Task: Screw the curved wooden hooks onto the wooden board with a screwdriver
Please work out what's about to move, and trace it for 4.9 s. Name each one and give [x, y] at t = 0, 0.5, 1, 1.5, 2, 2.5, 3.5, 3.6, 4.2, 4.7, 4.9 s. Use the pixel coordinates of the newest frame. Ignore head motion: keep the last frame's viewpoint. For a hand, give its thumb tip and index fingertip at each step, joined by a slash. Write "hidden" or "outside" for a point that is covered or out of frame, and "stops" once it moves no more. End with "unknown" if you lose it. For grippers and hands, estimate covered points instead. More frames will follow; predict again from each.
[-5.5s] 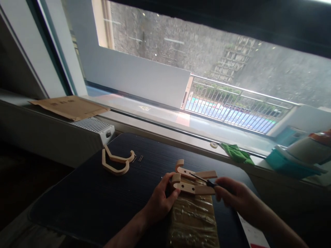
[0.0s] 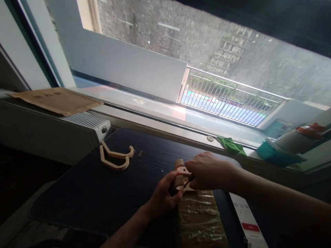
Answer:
right hand: [192, 182]/[194, 178] [190, 174]/[196, 179] [194, 180]/[194, 185] [193, 178]/[194, 176] [194, 179]/[199, 183] [198, 179]/[196, 184] [196, 176]/[202, 181] [194, 174]/[202, 181] [199, 174]/[199, 180] [198, 178]/[192, 176] [196, 178]/[193, 183]

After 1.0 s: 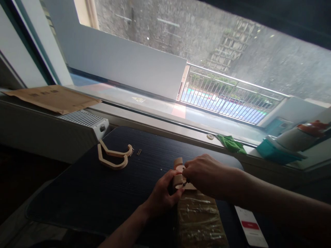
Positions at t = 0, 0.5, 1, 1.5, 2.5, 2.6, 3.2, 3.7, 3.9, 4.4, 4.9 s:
black-handled screwdriver: [187, 180] [192, 174] [189, 180] [189, 179] [190, 178] [191, 178] [191, 175] [192, 175] [189, 177] [195, 171] [190, 173]
right hand: [194, 179]/[193, 184] [193, 176]/[194, 175] [194, 178]/[198, 181] [198, 178]/[196, 183] [196, 174]/[201, 179] [194, 173]/[202, 179] [198, 173]/[199, 178] [198, 176]/[192, 175] [195, 176]/[193, 181] [191, 171]/[194, 168] [190, 167]/[196, 170]

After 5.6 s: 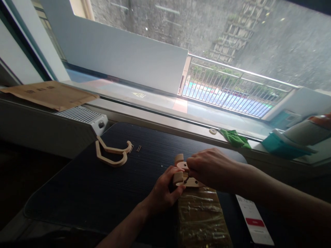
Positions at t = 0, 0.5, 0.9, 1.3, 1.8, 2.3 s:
black-handled screwdriver: [188, 176] [193, 174] [201, 178] [239, 178] [227, 181] [227, 184]
left hand: [182, 187]/[184, 173] [182, 187]/[185, 173] [182, 186]/[183, 172] [182, 193]/[175, 169] [188, 196]/[182, 172] [187, 194]/[183, 173]
right hand: [192, 170]/[195, 175] [200, 173]/[199, 176] [203, 171]/[212, 180] [231, 178]/[229, 173] [217, 180]/[211, 178] [216, 181]/[212, 177]

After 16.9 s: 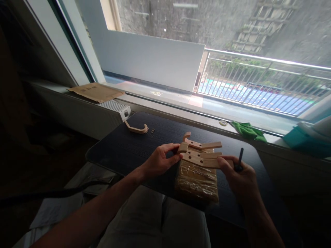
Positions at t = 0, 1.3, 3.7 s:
black-handled screwdriver: [239, 165] [229, 171] hidden
curved wooden hook: [200, 161] [200, 172] [193, 166]
left hand: [183, 155]/[186, 148] [181, 164]/[182, 157] [154, 123]/[153, 120]
right hand: [218, 157]/[218, 161] [211, 164]/[213, 168] unknown

